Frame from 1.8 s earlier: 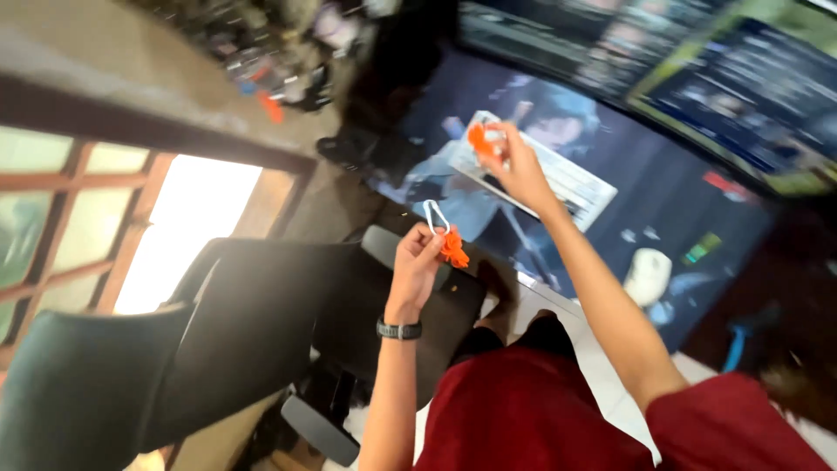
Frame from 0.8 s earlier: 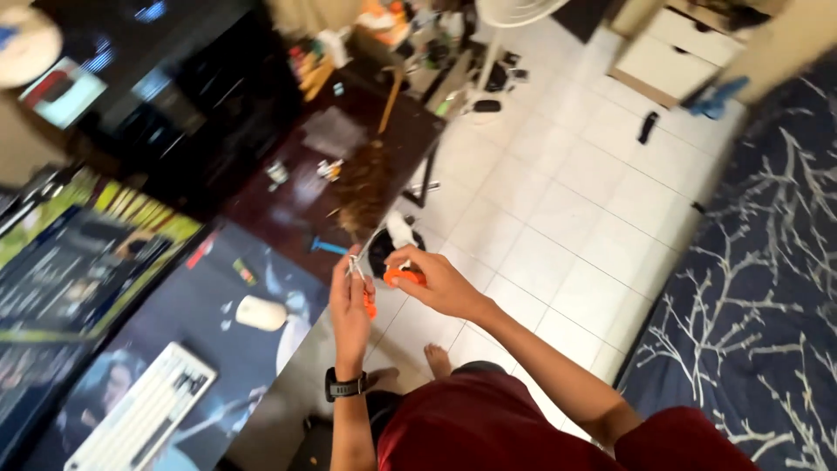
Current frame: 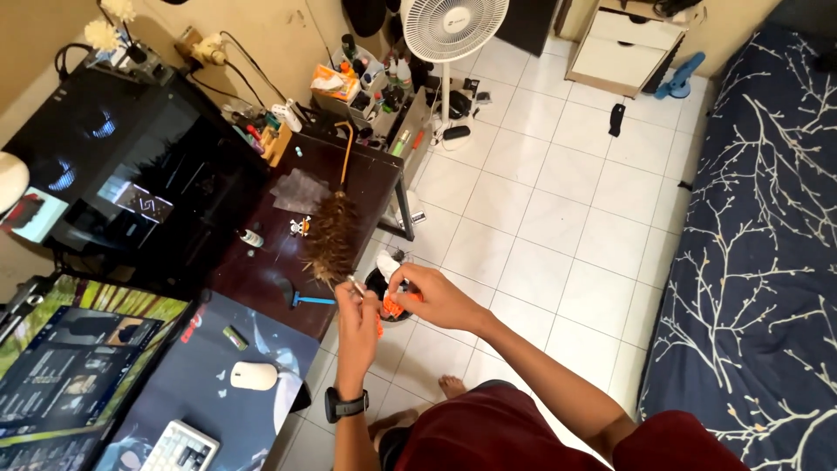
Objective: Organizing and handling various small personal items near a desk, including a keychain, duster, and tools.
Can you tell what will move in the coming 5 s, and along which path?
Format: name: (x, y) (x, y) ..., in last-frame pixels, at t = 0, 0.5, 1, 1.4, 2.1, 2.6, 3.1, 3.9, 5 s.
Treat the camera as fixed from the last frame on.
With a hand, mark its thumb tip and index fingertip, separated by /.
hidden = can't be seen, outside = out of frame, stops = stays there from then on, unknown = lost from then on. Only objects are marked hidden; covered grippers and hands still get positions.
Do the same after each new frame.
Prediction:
orange keychain with silver carabiner: (377, 322) (381, 312) (389, 314) (390, 315) (383, 314) (308, 426) outside outside outside
orange keychain charm: (392, 305) (392, 314) (398, 313) (398, 315) (394, 309) (296, 401) outside outside outside
left hand: (370, 294)/(366, 288) (378, 298)/(370, 280) (359, 304)/(355, 290) (356, 310)/(351, 293) (339, 313)/(332, 304) outside outside outside outside
right hand: (394, 296)/(395, 291) (389, 307)/(389, 302) (377, 303)/(378, 300) (370, 303)/(372, 303) (363, 305)/(367, 307) outside/(240, 465) outside outside outside

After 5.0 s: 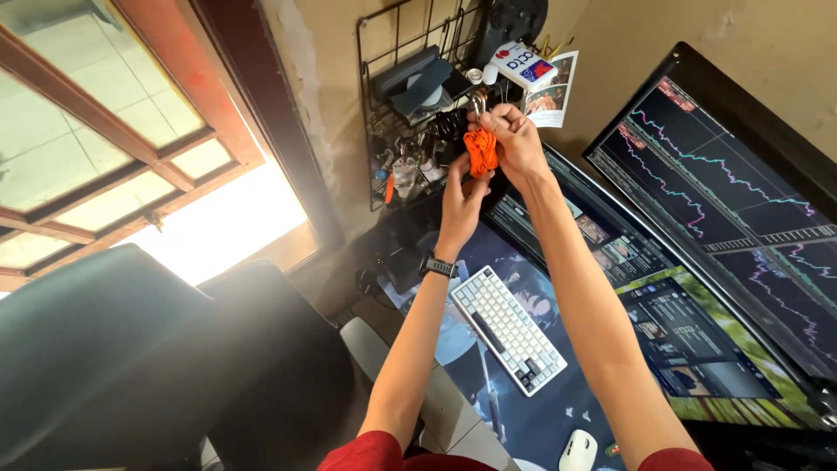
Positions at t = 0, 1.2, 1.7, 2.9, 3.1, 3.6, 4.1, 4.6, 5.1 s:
orange keychain with silver carabiner: (476, 148) (475, 159) (470, 166) (405, 166) (405, 166) hidden hidden hidden hidden
orange keychain charm: (487, 152) (484, 162) (471, 172) (414, 174) (414, 174) hidden hidden hidden hidden
left hand: (483, 177)/(474, 153) (471, 173)/(472, 159) (473, 177)/(472, 161) (528, 289)/(540, 266) (677, 454)/(721, 452) outside outside outside outside
right hand: (487, 115)/(491, 115) (480, 137)/(484, 133) (479, 131)/(486, 134) (544, 309)/(549, 276) outside/(710, 448) outside outside outside outside

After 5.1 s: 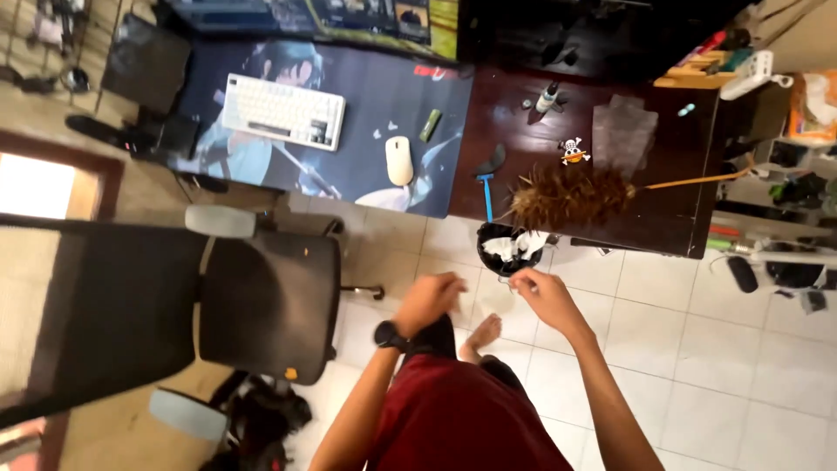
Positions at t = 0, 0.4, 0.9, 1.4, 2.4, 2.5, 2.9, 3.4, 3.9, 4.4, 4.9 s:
thin black cord loop: (530, 105) (530, 105) (510, 121) (469, 200) (509, 200) (495, 207) (462, 221) (477, 193) (475, 205) (450, 206) (439, 212)
small black clip: hidden hidden hidden hidden (598, 61) (598, 61) (568, 88) (550, 133) (485, 168) (438, 183) (409, 199)
left hand: (462, 285)/(464, 289) (398, 244)/(404, 248) (379, 200)/(388, 206) (451, 173)/(457, 161) (527, 181)/(526, 172) (518, 183)/(519, 182) (474, 206)/(477, 197) (487, 173)/(486, 171) (472, 181)/(469, 178) (440, 194)/(435, 181) (419, 208)/(418, 198)
right hand: (517, 281)/(512, 281) (486, 185)/(485, 188) (491, 133)/(497, 134) (466, 183)/(468, 179) (546, 170)/(541, 165) (557, 151)/(552, 147) (558, 101)/(570, 85) (545, 156)/(543, 138) (487, 194)/(486, 173) (453, 205)/(449, 188) (434, 200)/(429, 196)

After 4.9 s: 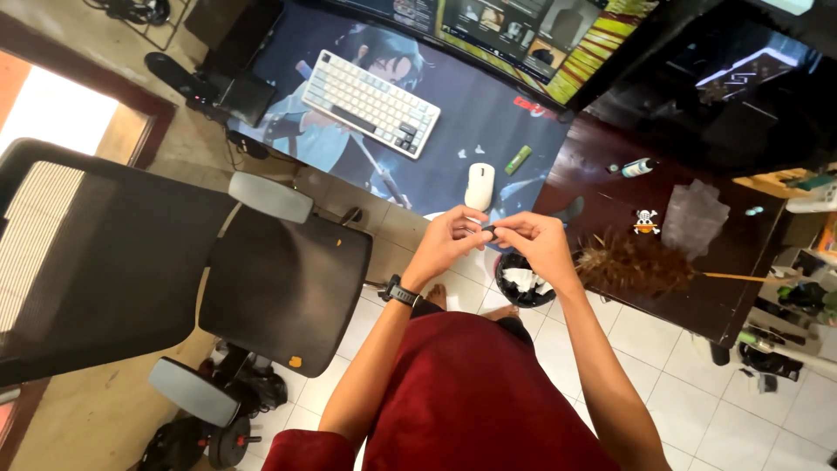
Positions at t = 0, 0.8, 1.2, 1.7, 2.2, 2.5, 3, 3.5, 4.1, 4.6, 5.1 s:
thin black cord loop: (484, 229) (435, 212) (426, 223) (435, 229) (463, 229) (651, 197) (707, 174) (648, 161) (670, 153) (693, 144) (693, 144)
small black clip: (490, 232) (426, 211) (431, 218) (447, 225) (483, 223) (660, 183) (711, 166) (655, 160) (678, 148) (705, 135) (705, 135)
blue disposable razor: (564, 225) (564, 225) (564, 225) (564, 225) (564, 225) (564, 225) (564, 225) (564, 225) (564, 225) (559, 187) (573, 220)
left hand: (488, 236)/(486, 223) (438, 222)/(428, 216) (441, 228)/(429, 219) (451, 238)/(446, 218) (474, 242)/(472, 210) (494, 255)/(499, 226) (547, 244)/(551, 237) (781, 400)/(743, 393) (822, 429)/(819, 414) (565, 197)/(546, 192) (560, 223)/(555, 220)
right hand: (502, 230)/(496, 223) (483, 207)/(481, 201) (456, 227)/(457, 220) (461, 236)/(465, 227) (485, 231)/(483, 223) (653, 190)/(655, 183) (702, 163)/(709, 159) (645, 165)/(650, 157) (673, 208)/(670, 205) (646, 252)/(641, 247) (598, 250)/(597, 240)

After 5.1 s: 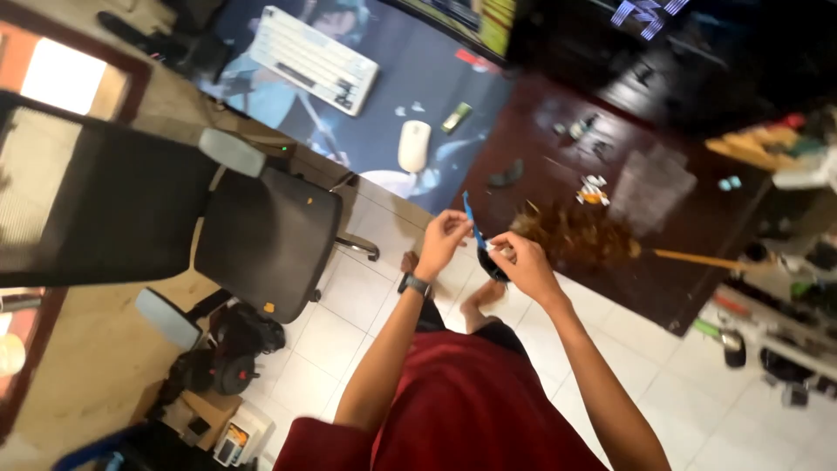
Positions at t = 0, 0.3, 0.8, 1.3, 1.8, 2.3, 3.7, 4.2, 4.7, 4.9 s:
blue disposable razor: (473, 221) (416, 222) (341, 174) (255, 90) outside outside outside hidden hidden hidden
left hand: (469, 224)/(467, 220) (412, 229)/(412, 214) unknown
right hand: (492, 254)/(495, 243) (430, 249)/(431, 238) (355, 207)/(361, 198) (276, 109)/(276, 117) outside outside (184, 12)/(195, 22) (389, 221)/(390, 217) (499, 292)/(499, 289) (573, 294)/(571, 291)

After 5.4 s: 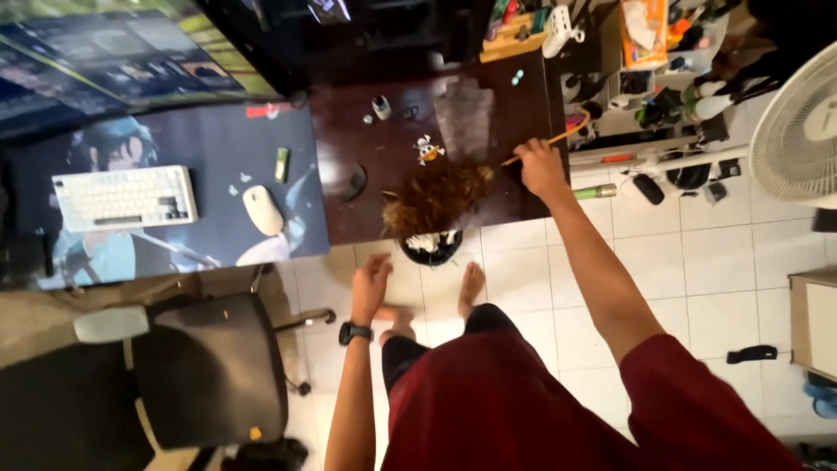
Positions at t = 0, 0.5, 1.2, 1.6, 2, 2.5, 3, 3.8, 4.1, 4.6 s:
brown feather duster with cane handle: (438, 196) (481, 218) (487, 278) (481, 290) (478, 299) (540, 257) (579, 278) (568, 246) (569, 233) (484, 116)
grey cleaning cloth: (463, 118) (463, 118) (463, 118) (463, 118) (463, 118) (463, 118) (476, 101) (429, 184) (434, 184) (425, 213)
left hand: (386, 260)/(386, 253) (460, 239)/(456, 210) (479, 290)/(467, 279) (478, 293)/(467, 271) (495, 297)/(487, 266) (468, 171)/(468, 169) (481, 123)/(464, 121) (434, 133)/(410, 114) (442, 141)/(419, 128) (428, 169)/(418, 173)
right hand: (529, 157)/(520, 148) (556, 189)/(553, 184) (626, 145)/(625, 124) (542, 254)/(542, 248) (545, 270)/(556, 278) (624, 260)/(631, 268) (667, 311)/(669, 326) (649, 278)/(655, 298) (650, 271)/(652, 292) (550, 173)/(549, 172)

